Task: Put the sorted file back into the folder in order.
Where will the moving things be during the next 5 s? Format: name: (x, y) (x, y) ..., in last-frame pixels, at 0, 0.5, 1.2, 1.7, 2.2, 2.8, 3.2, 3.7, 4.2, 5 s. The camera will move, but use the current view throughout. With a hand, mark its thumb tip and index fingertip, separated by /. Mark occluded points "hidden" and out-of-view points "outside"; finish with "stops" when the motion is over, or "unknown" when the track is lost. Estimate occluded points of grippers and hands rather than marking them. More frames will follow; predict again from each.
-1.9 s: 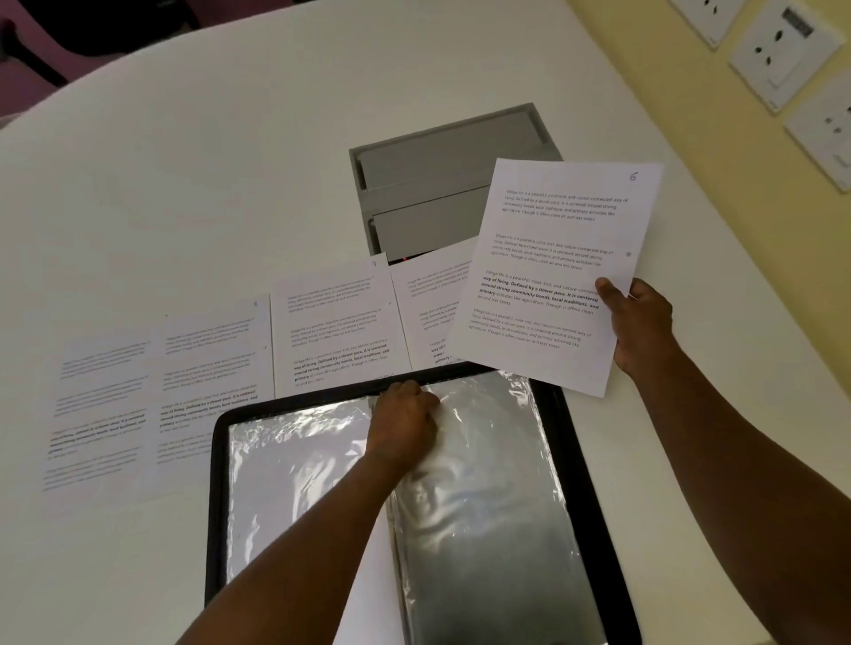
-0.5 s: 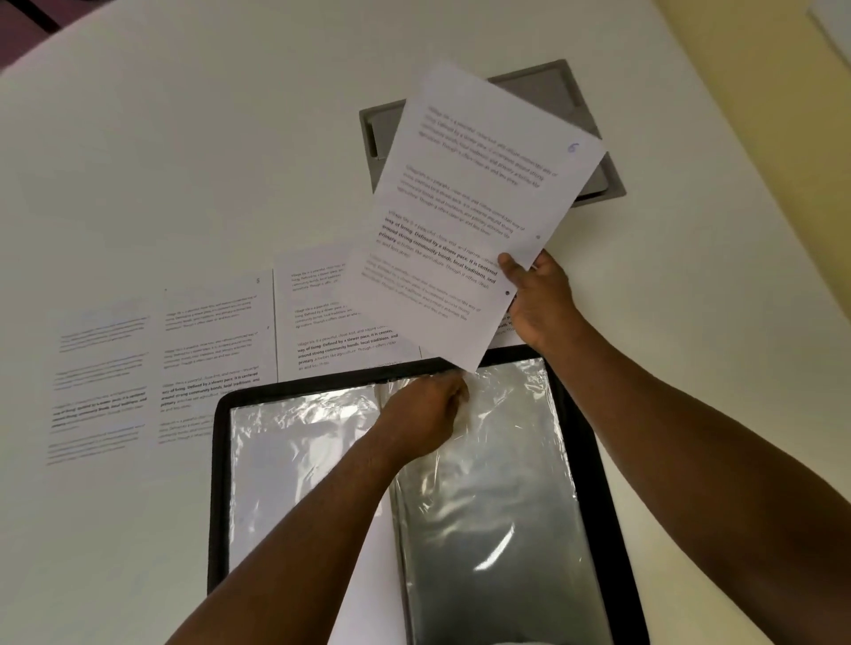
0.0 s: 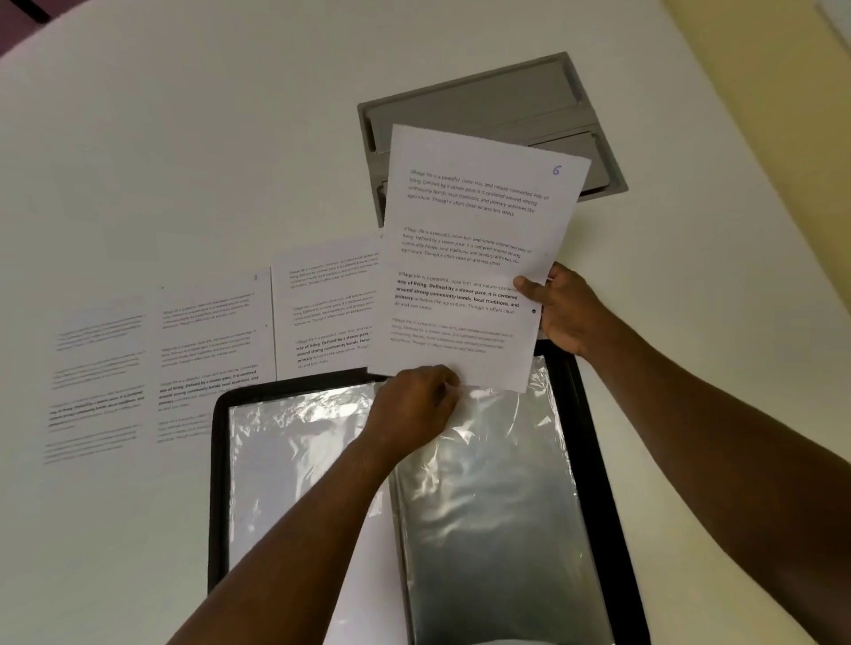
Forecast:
printed sheet numbered 6: (473, 259) (459, 279) (456, 330) (465, 386) (478, 467) (486, 505) (486, 505) (486, 505) (480, 506) (352, 557)
clear plastic sleeve: (497, 505) (492, 507) (490, 506) (489, 504) (489, 502) (492, 498) (486, 500) (486, 500) (485, 504) (356, 552)
left hand: (456, 387)/(454, 380) (417, 386)/(423, 384) (422, 387)/(429, 384) (432, 379)/(438, 383) (431, 379)/(436, 383) (435, 379)/(435, 358) (429, 460)/(412, 414) (395, 570)/(382, 496) (369, 568)/(369, 502) (250, 556)/(311, 539)
right hand: (512, 285)/(513, 267) (505, 286)/(500, 272) (495, 315)/(492, 315) (493, 331)/(488, 325) (484, 356)/(483, 350) (491, 311)/(497, 332) (541, 446)/(560, 426) (511, 561)/(554, 514) (499, 585)/(561, 552) (318, 632)/(321, 592)

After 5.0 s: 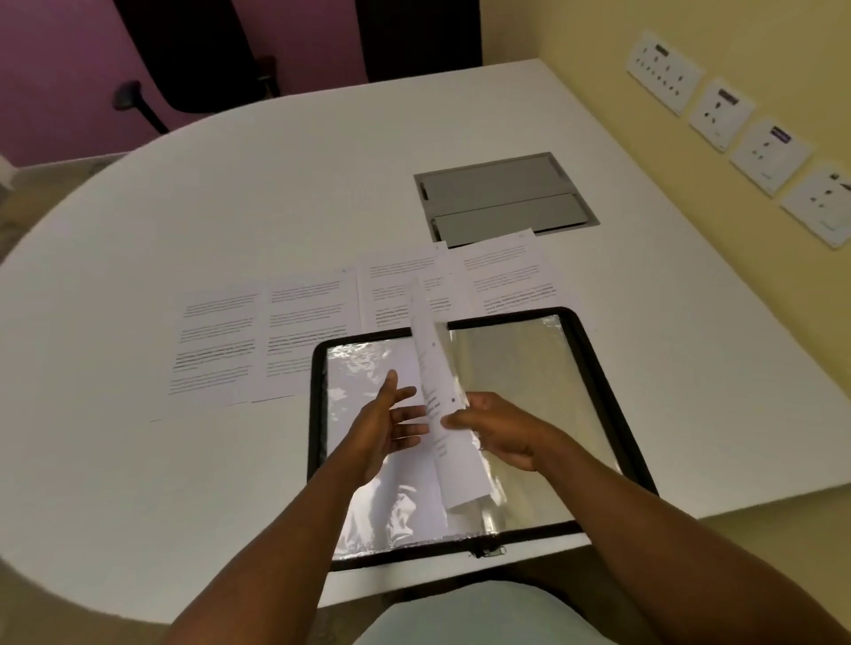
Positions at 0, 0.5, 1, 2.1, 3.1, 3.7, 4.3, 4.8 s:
printed sheet numbered 6: (447, 406) (395, 436) (390, 423) stops
printed sheet numbered 7: (215, 343) (215, 343) (215, 343) (220, 345) (273, 271) (546, 239) (589, 251) (566, 241)
clear plastic sleeve: (447, 410) (395, 441) (390, 423) stops
left hand: (395, 374)/(419, 391) (347, 436)/(350, 439) (361, 451)/(346, 435) (194, 374)/(158, 383) (207, 322)/(209, 313) (452, 383)/(439, 360) (467, 393)/(459, 367) (485, 338)/(478, 319)
right hand: (440, 420)/(433, 414) (427, 437)/(427, 413) (426, 449)/(427, 417) (219, 386)/(223, 353) (297, 267)/(302, 259) (576, 245)/(582, 241) (624, 254)/(627, 252) (595, 242)/(596, 241)

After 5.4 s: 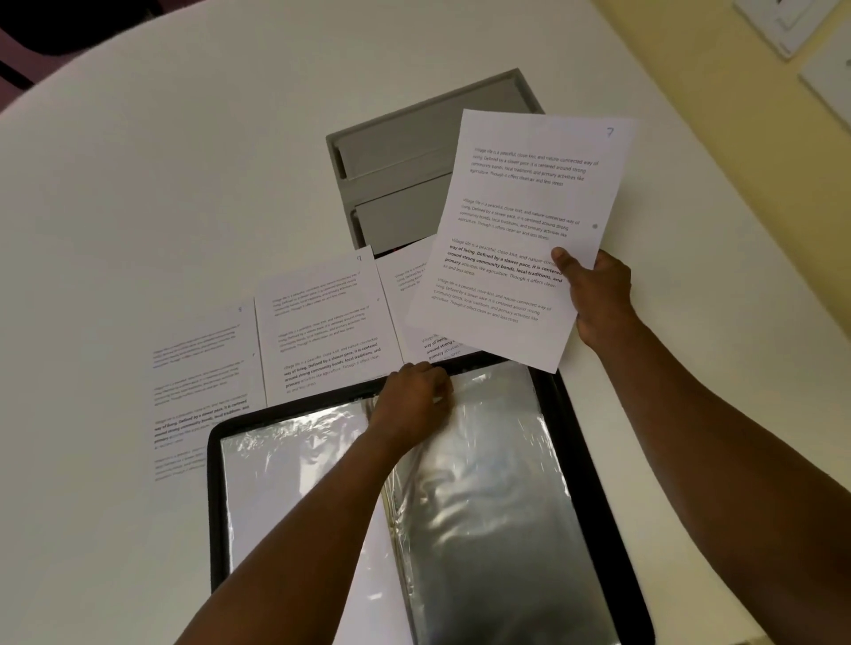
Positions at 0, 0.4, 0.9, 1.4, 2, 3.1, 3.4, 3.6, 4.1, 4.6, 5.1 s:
printed sheet numbered 7: (520, 235) (520, 236) (523, 225) (489, 216) (439, 261) (430, 281) (419, 291) (423, 295) (432, 338) (427, 324) (446, 368)
left hand: (447, 397)/(447, 390) (458, 395)/(454, 379) (449, 382)/(452, 385) (446, 386)/(450, 389) (448, 383)/(451, 381) (413, 403)/(410, 384) (408, 400)/(410, 397) (429, 399)/(433, 394) (453, 385)/(452, 389) (449, 386)/(452, 387) (477, 371)/(480, 374)
right hand: (555, 251)/(559, 245) (556, 251)/(560, 247) (555, 242)/(560, 237) (521, 235)/(524, 232) (473, 281)/(472, 275) (473, 281)/(469, 272) (461, 288)/(456, 279) (460, 288)/(457, 280) (482, 339)/(465, 325) (459, 295)/(458, 297) (477, 340)/(469, 331)

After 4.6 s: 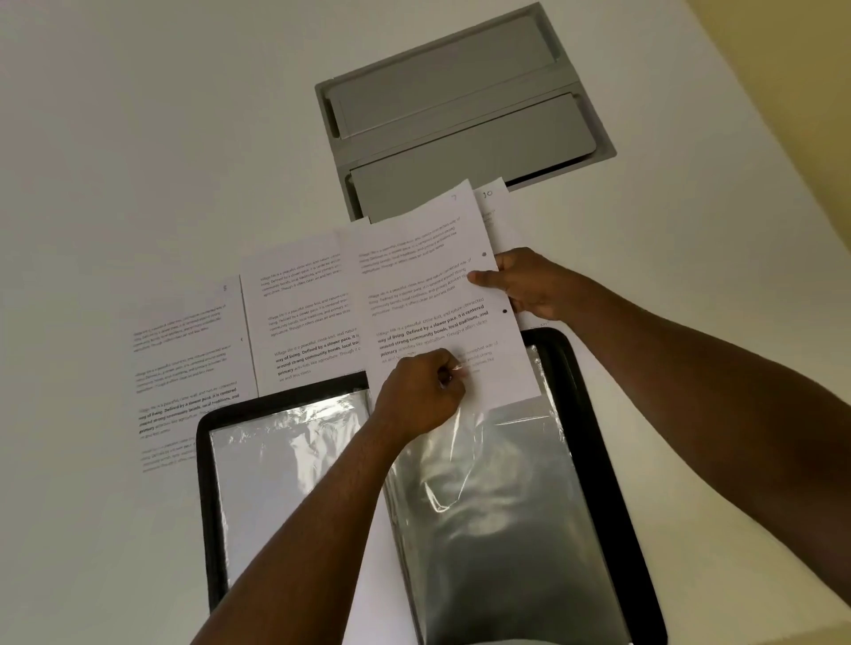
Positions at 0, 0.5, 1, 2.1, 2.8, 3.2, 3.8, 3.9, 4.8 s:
printed sheet numbered 7: (432, 309) (453, 358) (459, 390) (493, 510) (490, 513) (416, 544) (312, 531) stops
clear plastic sleeve: (497, 497) (498, 497) (497, 496) (493, 501) (493, 516) (416, 546) (313, 531) stops
left hand: (457, 379)/(459, 380) (487, 362)/(490, 365) (481, 366)/(481, 365) (414, 379)/(424, 379) (402, 519)/(385, 461) (319, 552)/(321, 513) (245, 570)/(211, 515) (267, 579)/(243, 519) (162, 405)/(121, 418)
right hand: (469, 277)/(467, 277) (488, 328)/(478, 316) (483, 323)/(480, 311) (495, 361)/(487, 371) (518, 500)/(512, 471) (395, 498)/(378, 495) (312, 598)/(319, 510) (312, 604)/(315, 514) (226, 376)/(243, 347)

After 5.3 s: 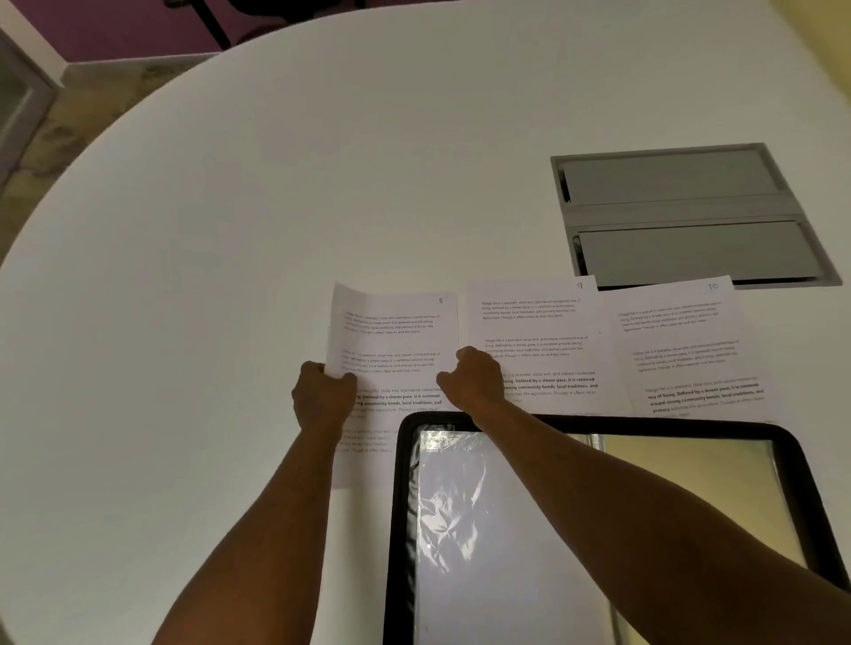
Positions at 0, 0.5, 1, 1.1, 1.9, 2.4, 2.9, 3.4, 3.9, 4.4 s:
printed sheet numbered 8: (395, 376) (406, 323) (608, 380) (688, 383) outside (820, 315) (819, 318) (836, 311) (842, 312) (822, 287)
clear plastic sleeve: (705, 525) (705, 525) (705, 525) (705, 525) (705, 525) (714, 588) stops
left hand: (355, 376)/(336, 376) (344, 310)/(354, 299) (531, 377)/(539, 363) (577, 385)/(585, 376) (633, 508)/(643, 456) (687, 450)/(686, 446) (691, 470)/(675, 452) (683, 463)/(676, 449) (699, 472)/(690, 454) (697, 461)/(694, 461)
right hand: (443, 375)/(459, 355) (448, 338)/(471, 327) (713, 380)/(700, 364) (799, 385)/(793, 371) outside outside outside outside outside outside

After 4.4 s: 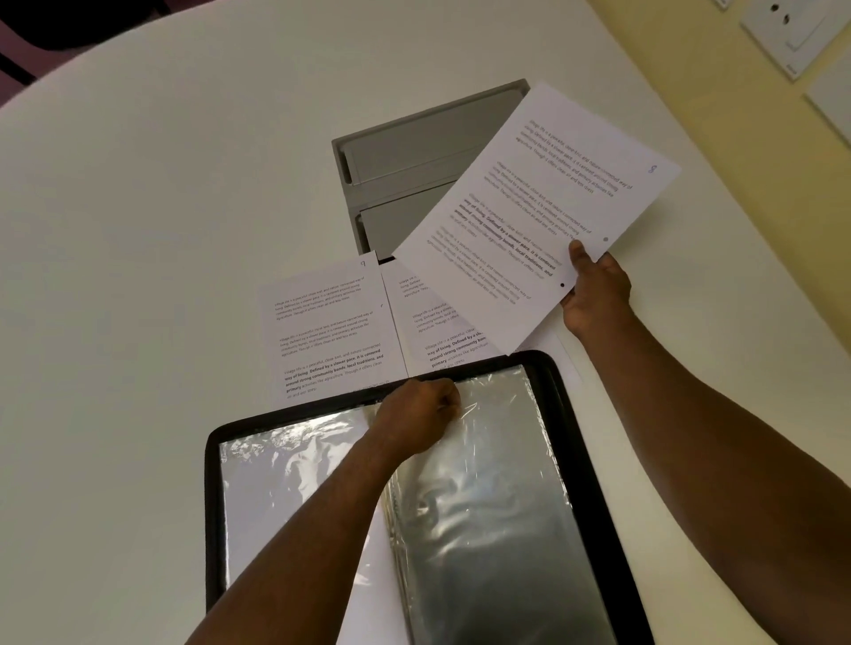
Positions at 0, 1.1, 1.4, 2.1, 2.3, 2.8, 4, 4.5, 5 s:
printed sheet numbered 8: (535, 217) (505, 217) (480, 214) (457, 263) (466, 264) (444, 285) (426, 320) (444, 370) (458, 416)
left hand: (453, 405)/(454, 405) (450, 407)/(449, 404) (457, 400)/(459, 399) (464, 402)/(462, 407) (463, 404)/(463, 405) (437, 411)/(433, 406) (414, 402)/(415, 398) stops
right hand: (569, 243)/(571, 239) (535, 252)/(538, 245) (517, 248)/(518, 240) (497, 280)/(496, 273) (502, 281)/(502, 274) (493, 282)/(490, 273) (470, 300)/(464, 294) (494, 357)/(480, 344) (469, 348)/(467, 335)

